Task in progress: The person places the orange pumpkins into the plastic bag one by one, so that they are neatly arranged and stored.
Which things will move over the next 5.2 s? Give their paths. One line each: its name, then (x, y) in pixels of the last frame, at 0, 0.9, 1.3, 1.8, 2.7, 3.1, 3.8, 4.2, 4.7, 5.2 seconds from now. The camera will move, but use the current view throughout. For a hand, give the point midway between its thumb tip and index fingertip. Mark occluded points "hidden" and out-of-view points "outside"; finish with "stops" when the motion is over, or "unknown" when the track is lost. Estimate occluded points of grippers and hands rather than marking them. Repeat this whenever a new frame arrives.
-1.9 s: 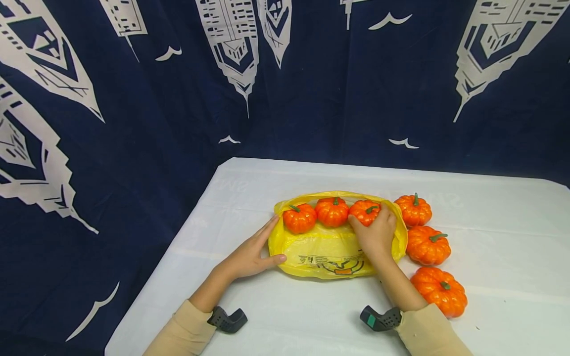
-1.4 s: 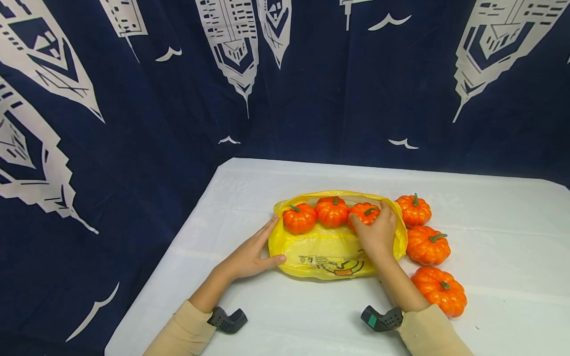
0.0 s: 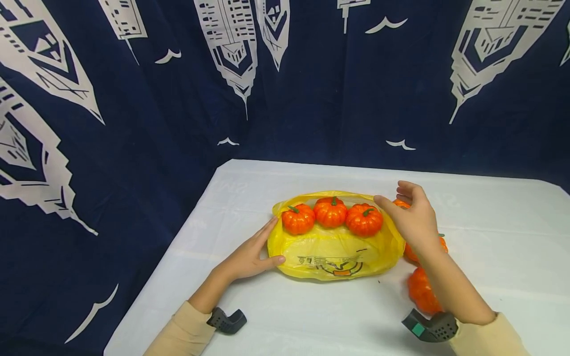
small orange pumpkin: (402, 207) (402, 207) (402, 207) (409, 211) (410, 209) (408, 201) (398, 193) (385, 195) (365, 204) (347, 214)
right hand: (396, 187) (426, 183) (424, 196) (418, 205) (419, 204) (419, 195) (409, 187) (395, 188) (374, 198) (356, 208)

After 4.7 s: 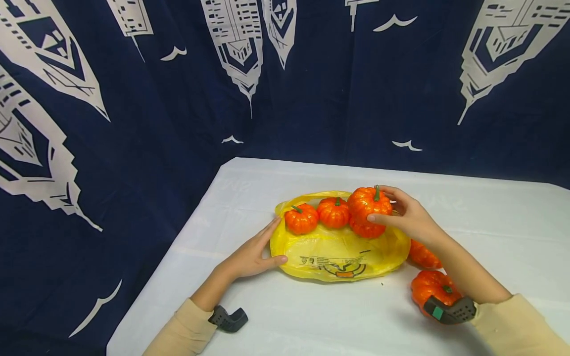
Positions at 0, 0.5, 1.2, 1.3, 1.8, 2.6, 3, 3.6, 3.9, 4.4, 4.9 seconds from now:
small orange pumpkin: (370, 206) (351, 215) (328, 228) (325, 231) (314, 239) (306, 247) stops
right hand: (379, 199) (360, 209) (336, 224) (333, 226) (322, 235) (312, 241) (311, 243) (317, 241) (325, 238) (346, 234) (368, 233)

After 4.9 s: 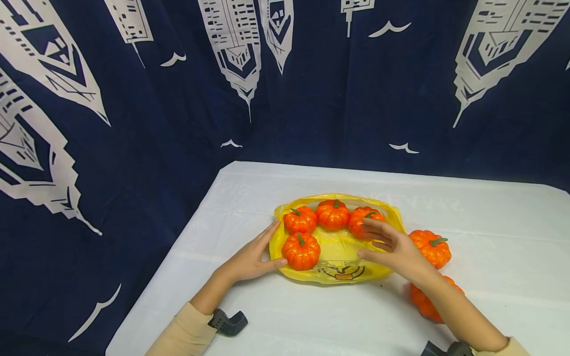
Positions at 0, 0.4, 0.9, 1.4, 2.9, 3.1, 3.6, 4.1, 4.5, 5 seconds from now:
small orange pumpkin: (431, 248) (431, 248) (431, 248) (431, 248) (430, 250) (430, 250) (434, 246) (439, 241) (430, 236) (406, 231)
right hand: (366, 235) (389, 235) (427, 224) (453, 226) (437, 243) (437, 243) (444, 238) (448, 234) (440, 229) (415, 224)

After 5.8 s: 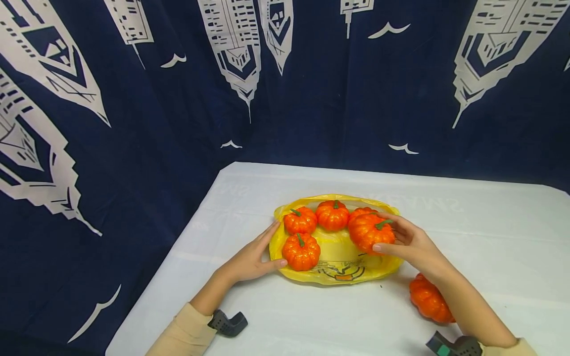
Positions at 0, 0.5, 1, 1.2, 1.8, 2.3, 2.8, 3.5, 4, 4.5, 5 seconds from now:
small orange pumpkin: (372, 233) (357, 238) (343, 243) (341, 244) (339, 247) stops
right hand: (382, 226) (367, 230) (351, 235) (349, 236) (346, 239) (345, 241) (345, 241) (358, 235) (376, 238) (410, 246) (450, 268)

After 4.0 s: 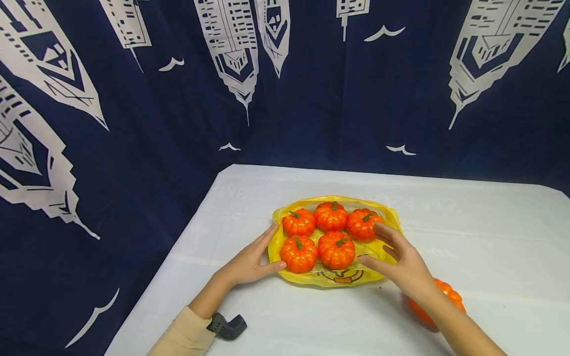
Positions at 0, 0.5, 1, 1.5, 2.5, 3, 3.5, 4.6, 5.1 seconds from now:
small orange pumpkin: (438, 302) (438, 302) (438, 302) (438, 302) (440, 304) (439, 303) (425, 280) (381, 250) (375, 243)
right hand: (374, 239) (407, 247) (448, 268) (447, 287) (440, 295) (440, 295) (428, 273) (388, 245) (381, 239)

